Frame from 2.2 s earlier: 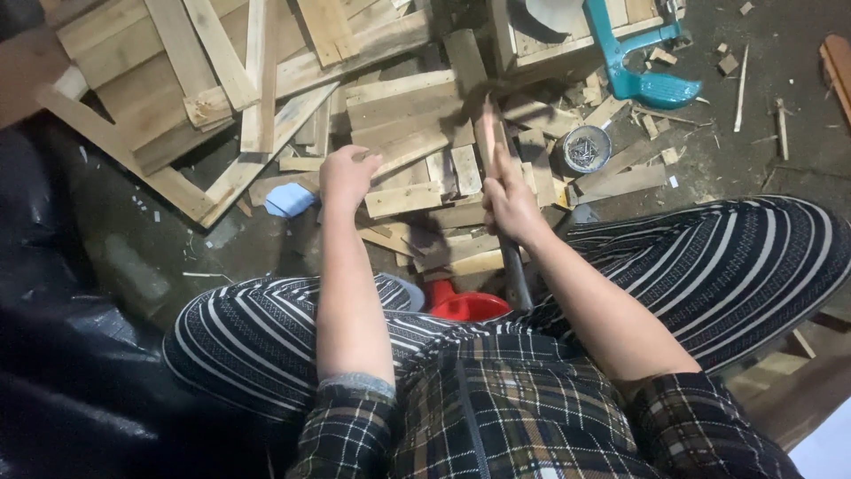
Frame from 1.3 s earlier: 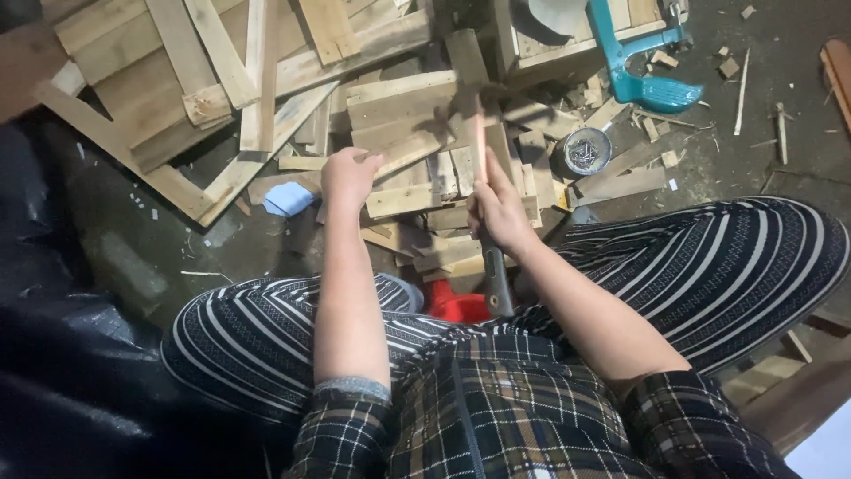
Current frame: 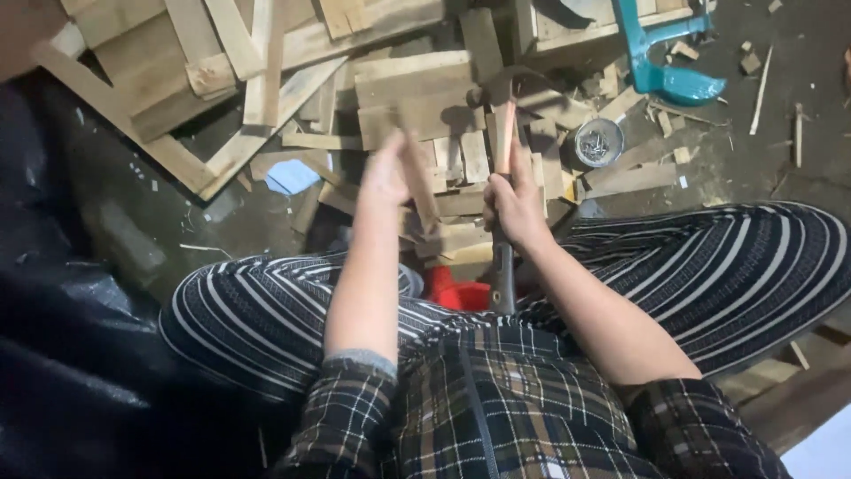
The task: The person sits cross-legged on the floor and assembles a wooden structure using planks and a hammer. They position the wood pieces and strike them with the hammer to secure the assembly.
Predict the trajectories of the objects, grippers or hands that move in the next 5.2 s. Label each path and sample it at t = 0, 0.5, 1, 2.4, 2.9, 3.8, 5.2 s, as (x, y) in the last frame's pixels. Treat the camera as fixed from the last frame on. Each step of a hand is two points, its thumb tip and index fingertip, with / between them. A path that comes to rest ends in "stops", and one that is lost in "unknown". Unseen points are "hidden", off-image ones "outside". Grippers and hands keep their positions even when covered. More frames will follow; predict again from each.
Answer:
claw hammer with black grip: (504, 176) (500, 178) (497, 183) (486, 201) (494, 187) (493, 184) (681, 110)
short pale wooden plank: (416, 173) (373, 130) (389, 126) (396, 174) (397, 175) (395, 178) (474, 177)
left hand: (401, 131)/(411, 139) (345, 92)/(389, 88) (395, 90)/(401, 122) (411, 179)/(404, 174) (408, 181)/(399, 174) (411, 179)/(399, 176) (482, 143)/(496, 170)
right hand: (497, 176)/(516, 136) (493, 185)/(508, 140) (486, 189)/(505, 144) (484, 210)/(482, 166) (492, 191)/(496, 140) (481, 187)/(487, 124) (793, 24)/(743, 32)

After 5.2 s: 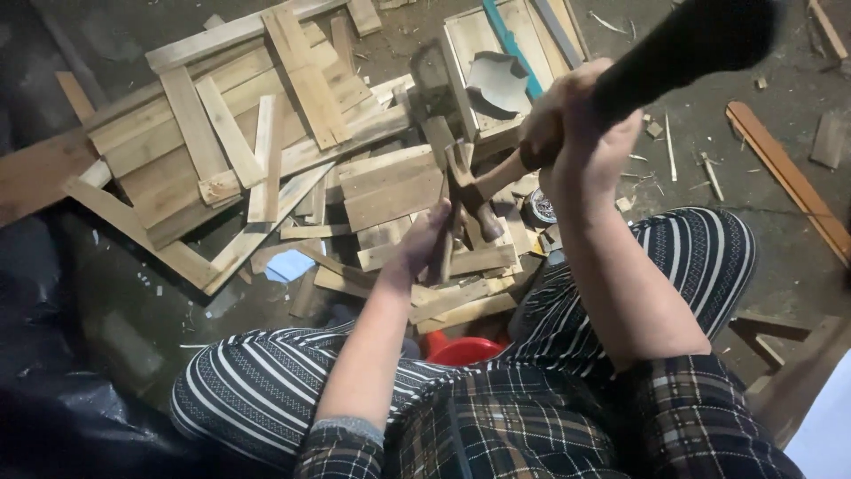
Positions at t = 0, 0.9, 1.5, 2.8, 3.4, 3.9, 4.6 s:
claw hammer with black grip: (539, 150) (546, 160) (612, 187) (578, 188) (504, 182) (489, 201) (503, 181)
short pale wooden plank: (443, 229) (384, 167) (483, 169) (398, 151) (371, 152) (352, 166) (375, 184)
left hand: (443, 200)/(461, 221) (426, 184)/(420, 167) (501, 204)/(507, 190) (406, 157)/(409, 149) (392, 180)/(385, 159) (366, 164)/(362, 129) (409, 177)/(405, 148)
right hand: (576, 92)/(562, 98) (647, 96)/(609, 126) (601, 173)/(602, 170) (594, 131)/(594, 153) (512, 133)/(520, 150) (479, 187)/(496, 192) (553, 92)/(536, 138)

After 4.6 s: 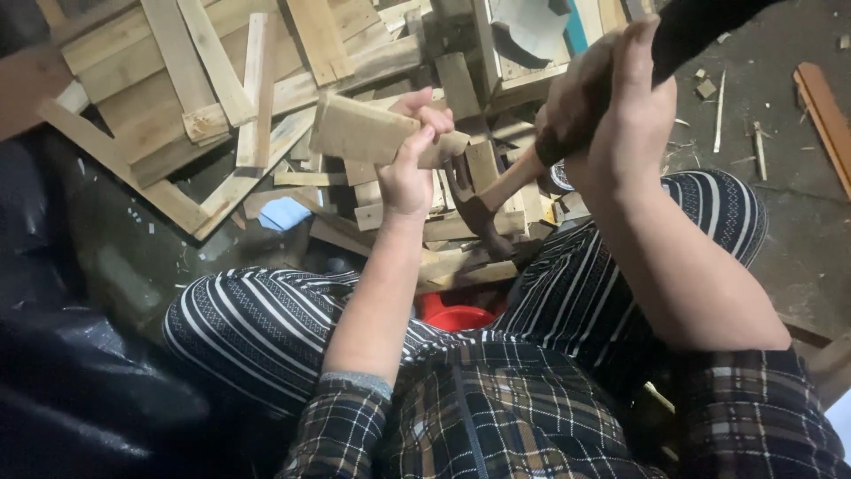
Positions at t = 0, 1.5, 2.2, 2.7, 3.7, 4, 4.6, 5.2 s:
claw hammer with black grip: (552, 149) (482, 163) (454, 239) (477, 259) (464, 192) (466, 193) (460, 191) (473, 190)
short pale wooden plank: (388, 137) (394, 130) (396, 124) (384, 115) (384, 104) (374, 101) stops
left hand: (427, 131)/(427, 96) (391, 121)/(385, 99) (404, 128)/(407, 104) (383, 106)/(392, 78) (371, 96)/(391, 62) (363, 96)/(379, 65) (359, 95)/(370, 60) (362, 93)/(371, 63)
right hand: (646, 35)/(601, 97) (496, 111)/(484, 139) (479, 250)/(437, 217) (477, 275)/(477, 222) (457, 204)/(460, 194) (457, 202)/(464, 195) (453, 199)/(456, 191) (465, 197)/(474, 190)

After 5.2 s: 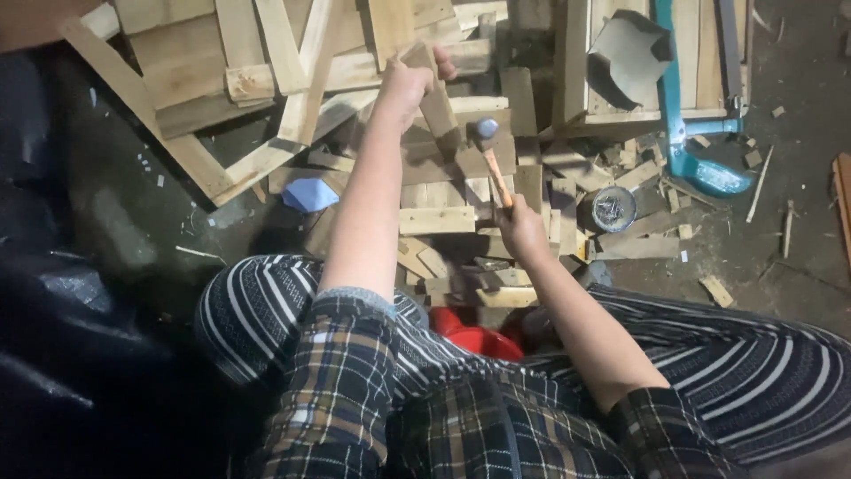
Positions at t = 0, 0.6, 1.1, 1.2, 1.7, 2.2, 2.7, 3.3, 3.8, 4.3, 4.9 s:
claw hammer with black grip: (508, 209) (510, 202) (511, 190) (510, 183) (529, 141) (720, 161) (770, 177) (747, 178) (703, 170) (773, 177) (784, 166)
short pale wooden plank: (436, 102) (435, 117) (425, 179) (435, 186) (460, 191) (495, 168) (523, 171) (522, 181) (539, 171) (539, 170) (530, 173)
left hand: (426, 88)/(444, 59) (414, 81)/(418, 68) (399, 181)/(400, 173) (427, 204)/(422, 200) (463, 218)/(462, 205) (496, 210)/(494, 200) (509, 219)/(511, 204) (513, 222)/(509, 219) (534, 212)/(526, 216) (531, 217)/(511, 224) (516, 221)/(514, 211)
right hand: (498, 215)/(508, 210) (499, 207)/(502, 206) (480, 205)/(505, 151) (496, 195)/(485, 182) (530, 161)/(539, 150) (850, 83)/(802, 82) (826, 118)/(830, 108) (793, 133)/(760, 131) (687, 148)/(718, 121) outside/(798, 127) outside/(844, 112)

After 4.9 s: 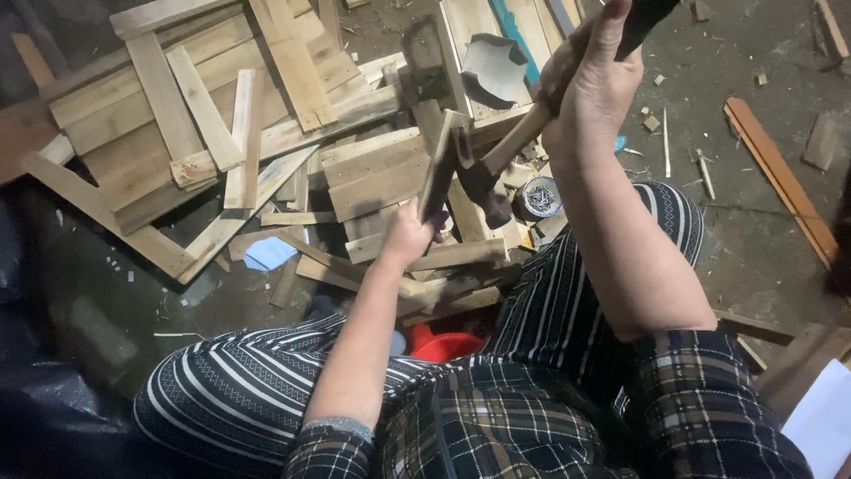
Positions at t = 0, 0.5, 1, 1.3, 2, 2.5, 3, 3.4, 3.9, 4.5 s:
claw hammer with black grip: (556, 100) (552, 107) (555, 109) (526, 117) (560, 102) (560, 102) (542, 116) (558, 116) (542, 118) (554, 109)
short pale wooden plank: (439, 173) (445, 178) (444, 167) (433, 162) (443, 169) (441, 169) (430, 162) (428, 173) (449, 174) (454, 182)
left hand: (440, 218)/(437, 209) (453, 221)/(451, 215) (448, 217)/(446, 212) (437, 204)/(432, 198) (452, 223)/(453, 196) (454, 219)/(462, 216) (417, 209)/(419, 202) (438, 218)/(449, 211) (454, 204)/(465, 217) (454, 200)/(481, 210)
right hand: (623, 19)/(586, 48) (594, 41)/(564, 70) (609, 45)/(568, 75) (538, 45)/(531, 56) (630, 20)/(590, 47) (641, 29)/(595, 54) (596, 42)/(554, 80) (599, 39)/(562, 74) (556, 47)/(541, 75) (606, 55)/(562, 89)

